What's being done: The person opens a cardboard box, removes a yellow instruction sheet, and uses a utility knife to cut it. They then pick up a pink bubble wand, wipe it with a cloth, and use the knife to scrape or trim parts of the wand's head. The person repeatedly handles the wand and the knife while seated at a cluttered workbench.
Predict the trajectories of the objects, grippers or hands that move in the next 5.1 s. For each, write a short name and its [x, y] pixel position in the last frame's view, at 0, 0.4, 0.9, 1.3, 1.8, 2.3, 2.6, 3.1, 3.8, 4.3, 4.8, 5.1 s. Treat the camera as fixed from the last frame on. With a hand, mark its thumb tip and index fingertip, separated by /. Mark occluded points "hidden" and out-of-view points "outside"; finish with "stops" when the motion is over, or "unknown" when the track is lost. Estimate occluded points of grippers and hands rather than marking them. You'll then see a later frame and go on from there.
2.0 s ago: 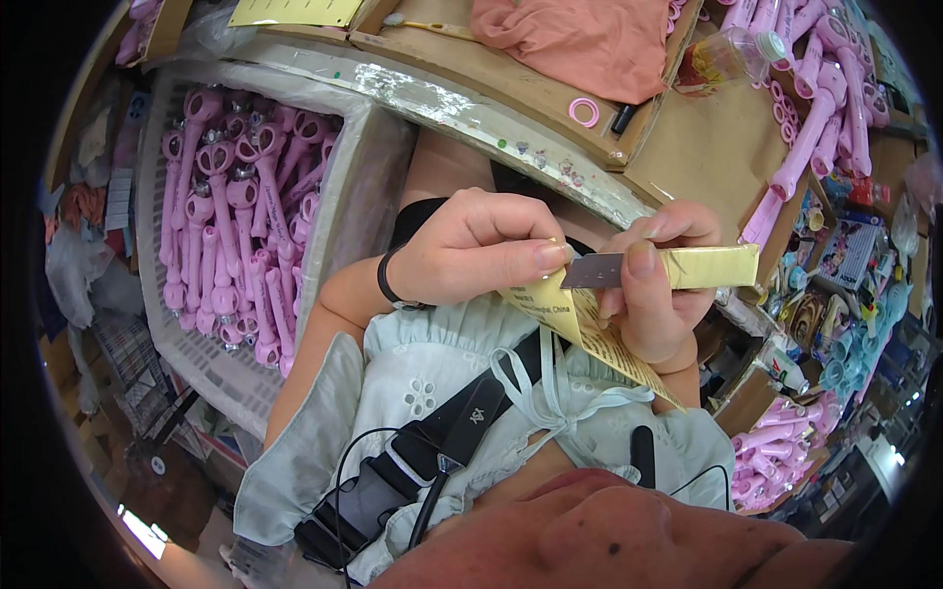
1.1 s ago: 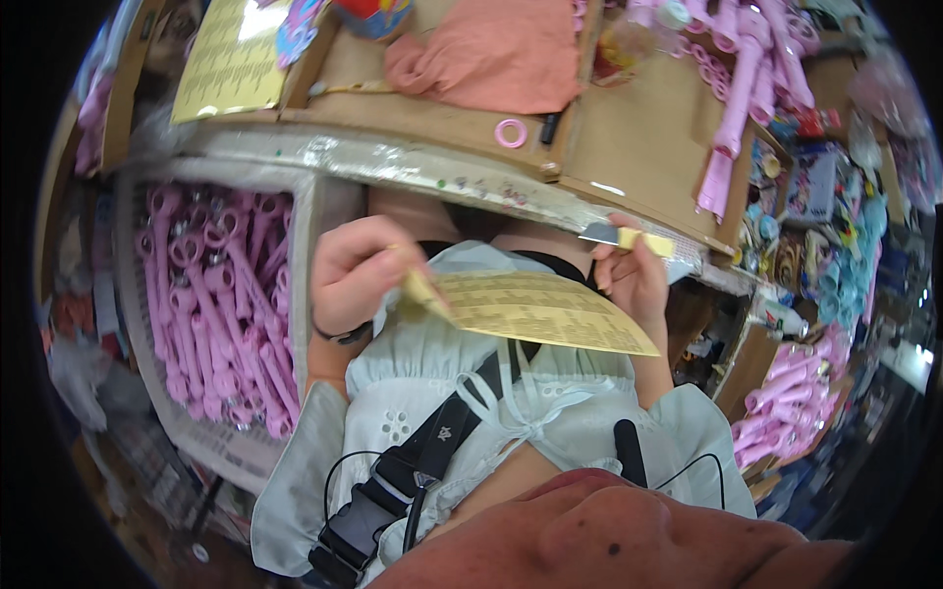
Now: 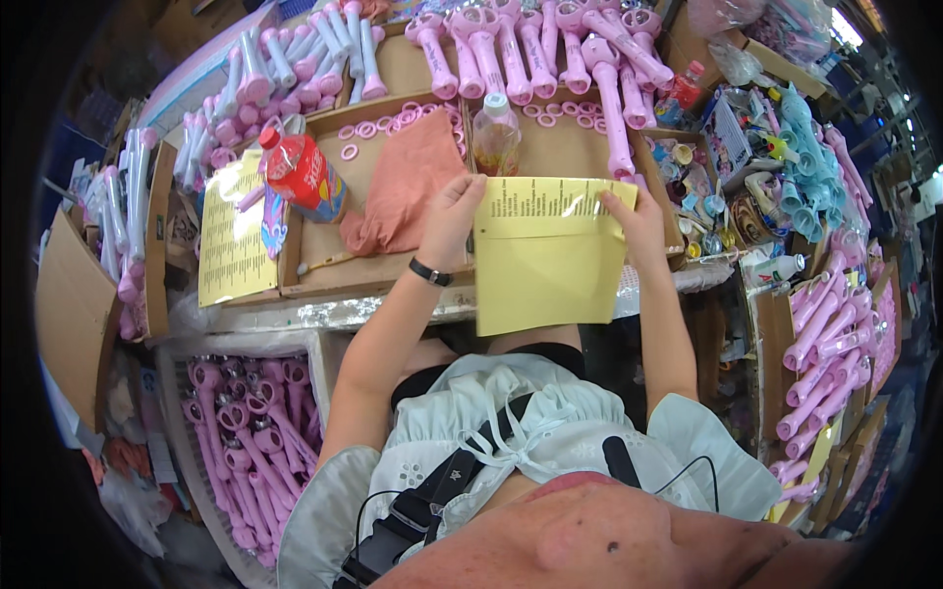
yellow label sheet: [550, 250] [546, 248] [561, 207] [553, 212] [542, 208] stops
small clear bottle with pale cap: [495, 138] [495, 138] [586, 88] [589, 154] [592, 139] stops
pink wand with silver crown: [508, 47] [508, 47] [508, 47] [508, 47] [508, 47] [464, 39] [463, 22] [525, 15] [491, 57] stops
left hand: [480, 184]/[491, 186] [471, 188]/[477, 192] [489, 150]/[484, 153] [524, 179]/[517, 150] [553, 246]/[533, 198] [560, 243]/[536, 195] [560, 241]/[536, 194] [562, 240]/[538, 192] [548, 209]/[538, 190] [424, 410]/[421, 401] [367, 479]/[364, 470] [281, 485]/[280, 481]
right hand: [605, 197]/[604, 192] [512, 149]/[538, 108] [567, 109]/[601, 78] [571, 163]/[606, 137] [494, 141]/[515, 108] [483, 94]/[499, 68] [492, 42]/[485, 50] [517, 47]/[536, 54] [542, 239]/[546, 227] [520, 241]/[536, 230] [512, 227]/[521, 216] [527, 219]/[535, 212]

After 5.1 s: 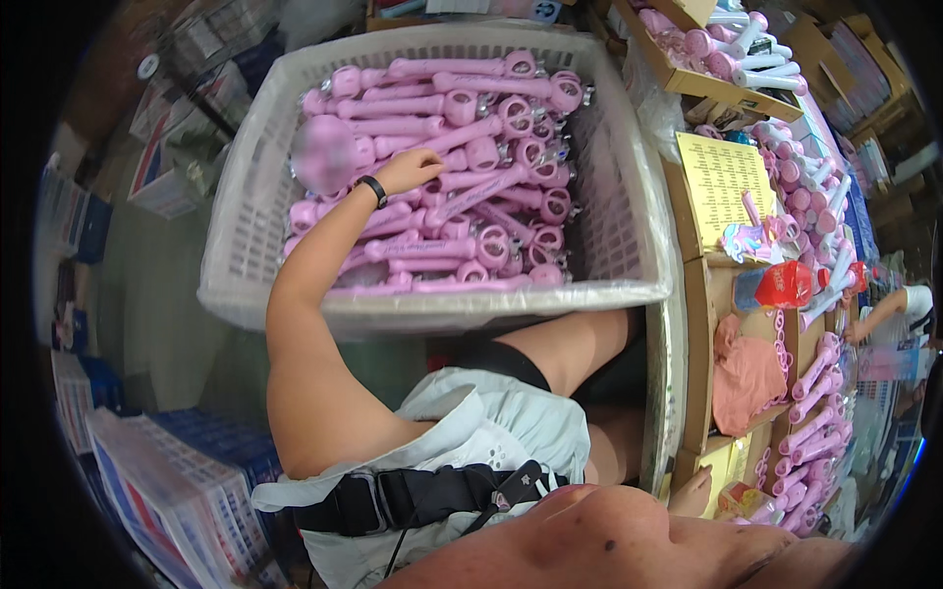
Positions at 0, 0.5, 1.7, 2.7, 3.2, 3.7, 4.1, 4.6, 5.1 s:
pink wand with silver crown: [460, 137] [507, 88] [678, 317] [706, 416] [724, 412] [738, 402] [681, 325] [700, 332] [662, 396]
salmon-colored cloth: [744, 375] [744, 375] [793, 376] [725, 396] [754, 395] [647, 395] [609, 422] [610, 421] [695, 384]
left hand: [442, 167]/[441, 164] [464, 93]/[462, 78] [592, 373]/[598, 348] [625, 420]/[639, 406] [647, 404]/[662, 382] [655, 387]/[676, 340] [671, 265]/[716, 269] [710, 288]/[714, 315] [646, 404]/[664, 366]
right hand: [708, 468]/[704, 469] [695, 485]/[686, 488] [822, 400]/[819, 391] [747, 410]/[748, 386] [772, 402]/[782, 389] [636, 399]/[660, 387] [610, 429]/[638, 400] [632, 419]/[634, 406] [711, 393]/[735, 388]

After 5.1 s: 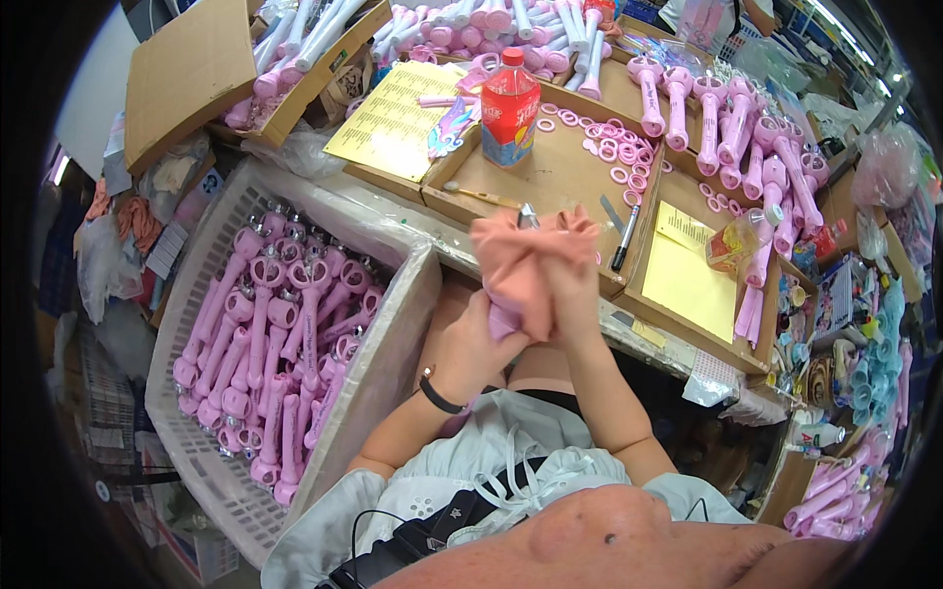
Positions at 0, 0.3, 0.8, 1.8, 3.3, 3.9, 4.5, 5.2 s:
pink wand with silver crown: [505, 312] [509, 304] [508, 359] [489, 365] [496, 366] [431, 270] [413, 289] [438, 296]
salmon-colored cloth: [528, 265] [506, 292] [541, 312] [546, 331] [568, 354] [523, 383] [538, 389] [638, 247]
left hand: [517, 325]/[493, 286] [516, 332]/[492, 288] [522, 346]/[502, 294] [491, 375]/[526, 346] [498, 337]/[527, 347] [363, 238]/[425, 221] [325, 253]/[382, 221] [385, 256]/[429, 251]
right hand: [532, 259]/[565, 219] [533, 273]/[541, 245] [567, 278]/[542, 268] [544, 309]/[511, 296] [617, 300]/[540, 282] [473, 372]/[472, 374] [498, 358]/[475, 371] [590, 201]/[588, 188]

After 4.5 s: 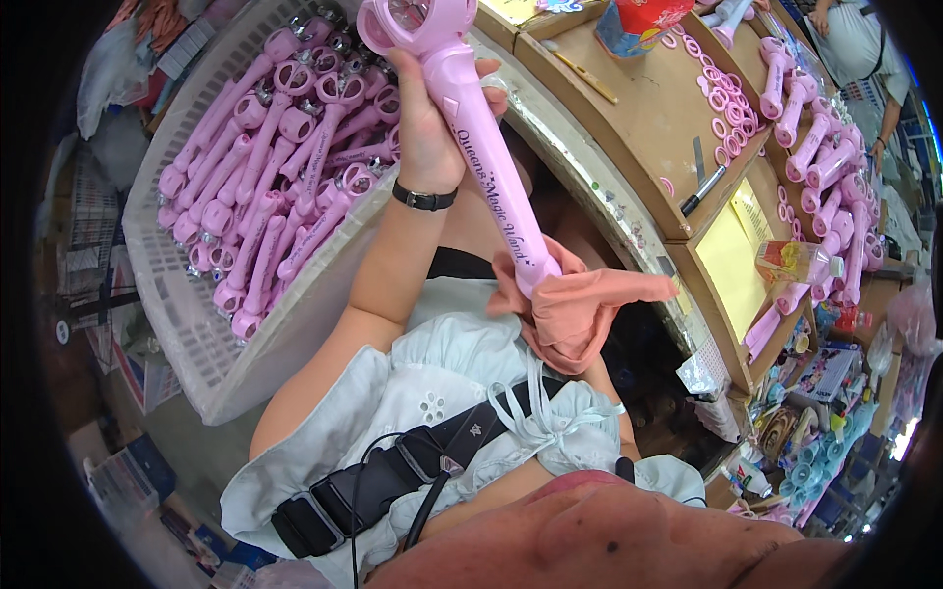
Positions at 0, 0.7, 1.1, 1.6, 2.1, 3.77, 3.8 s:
pink wand with silver crown: [477, 135] [501, 155] [511, 164] [560, 182] [545, 192] [569, 189] [567, 190]
salmon-colored cloth: [575, 309] [738, 217] [674, 118] stops
left hand: [381, 60]/[468, 47] [457, 86]/[510, 101] [477, 96]/[520, 104] [568, 176]/[584, 152] [509, 119]/[579, 119] [532, 117]/[517, 76] [538, 121]/[516, 77]
right hand: [545, 255]/[505, 256] [708, 140]/[704, 126] [517, 265]/[549, 218] [558, 303]/[522, 285] [513, 288]/[526, 265] [547, 277]/[561, 248] [550, 274]/[570, 245]

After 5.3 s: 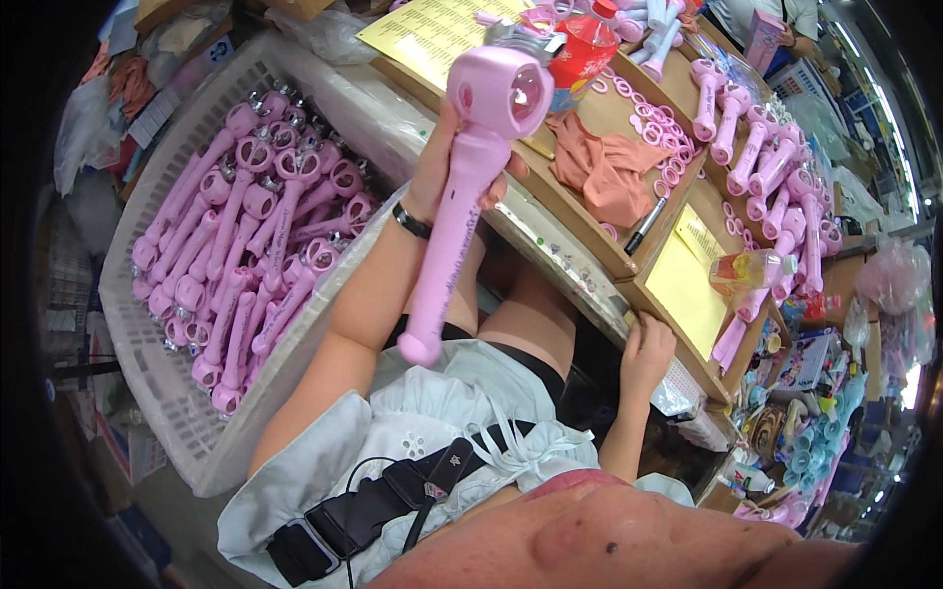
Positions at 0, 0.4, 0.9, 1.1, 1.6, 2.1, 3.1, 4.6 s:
knife blade with yellow taped handle: [629, 318] [632, 332] [640, 274] [641, 272] [645, 274] [642, 279] [634, 317] [634, 317]
pink wand with silver crown: [463, 199] [503, 292] [525, 323] [529, 325] [531, 331] [531, 332] [522, 290] [491, 276]
left hand: [439, 101]/[518, 129] [553, 200]/[597, 254] [568, 223]/[609, 265] [570, 224]/[611, 264] [575, 226]/[613, 271] [576, 226]/[614, 271] [549, 224]/[580, 271] [512, 315]/[495, 240]
right hand: [633, 322]/[641, 314] [628, 332]/[637, 326] [632, 280]/[644, 274] [631, 272]/[639, 267] [638, 278]/[647, 273] [633, 279]/[641, 276] [594, 322]/[654, 304] [694, 262]/[683, 262]

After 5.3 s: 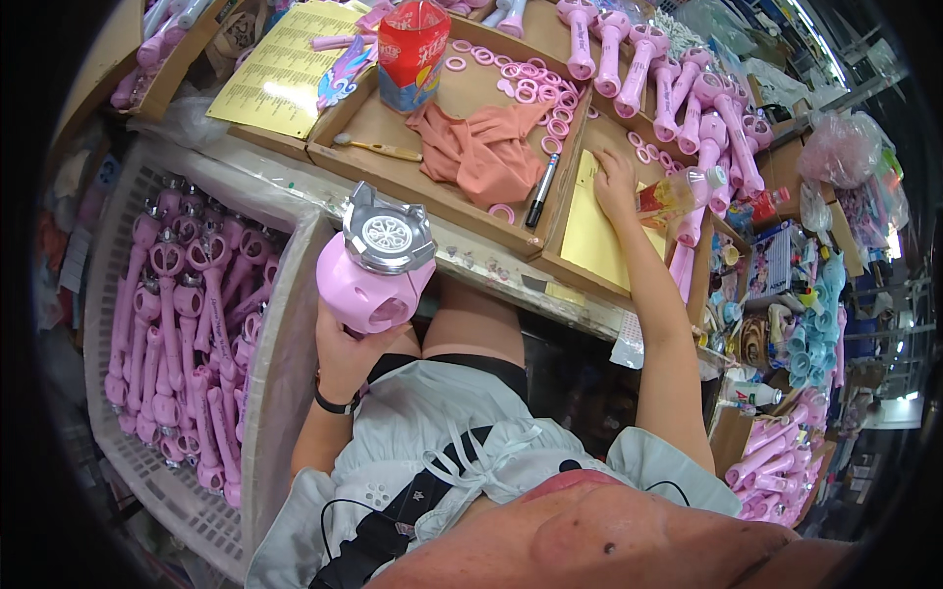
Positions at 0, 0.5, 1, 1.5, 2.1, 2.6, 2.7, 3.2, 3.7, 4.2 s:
pink wand with silver crown: [368, 292] [371, 293] [305, 324] [329, 305] [358, 292] [353, 302] stops
left hand: [403, 326]/[357, 276] [409, 330]/[359, 274] [355, 357]/[300, 294] [247, 366]/[266, 263] [278, 308]/[318, 264] [298, 319]/[321, 270] [297, 319]/[320, 270] [298, 317]/[323, 272] stops
right hand: [602, 171]/[597, 152] [615, 162]/[618, 157] [638, 162]/[642, 157] [641, 149]/[646, 142] [481, 274]/[489, 270] [469, 270]/[475, 264] [467, 270]/[473, 264] stops

